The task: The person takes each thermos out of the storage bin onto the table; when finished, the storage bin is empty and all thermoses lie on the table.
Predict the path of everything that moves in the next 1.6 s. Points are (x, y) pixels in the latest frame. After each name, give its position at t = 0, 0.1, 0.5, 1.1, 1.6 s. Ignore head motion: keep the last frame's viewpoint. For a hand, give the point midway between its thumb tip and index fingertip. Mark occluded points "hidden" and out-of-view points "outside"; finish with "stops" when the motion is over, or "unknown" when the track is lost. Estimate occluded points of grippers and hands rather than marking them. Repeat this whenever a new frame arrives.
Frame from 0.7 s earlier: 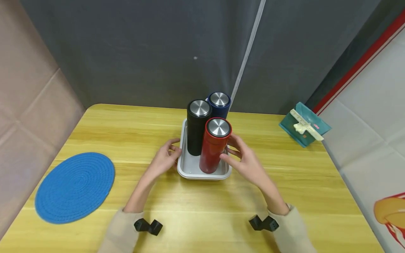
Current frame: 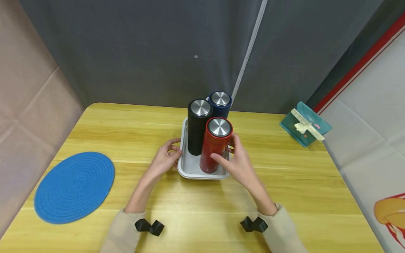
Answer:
red thermos: (215, 145) (214, 145) (215, 145) (217, 143) (221, 137)
right hand: (218, 144) (217, 143) (218, 144) (220, 141) (225, 135)

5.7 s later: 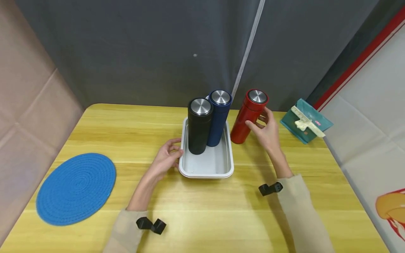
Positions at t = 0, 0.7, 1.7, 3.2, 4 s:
dark blue thermos: (218, 119) (218, 119) (218, 118) (221, 113) (225, 103)
right hand: (255, 113) (250, 131) (220, 120) (223, 114) (227, 105)

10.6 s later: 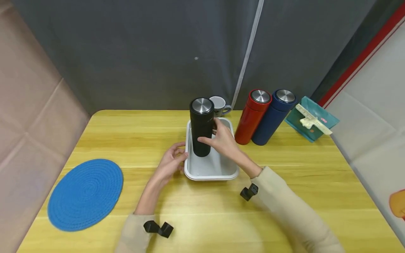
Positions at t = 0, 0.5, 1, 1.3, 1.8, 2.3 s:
black thermos: (202, 127) (202, 131) (208, 125) (216, 123) (235, 116) (260, 115)
right hand: (203, 129) (203, 132) (209, 129) (216, 127) (234, 122) (260, 120)

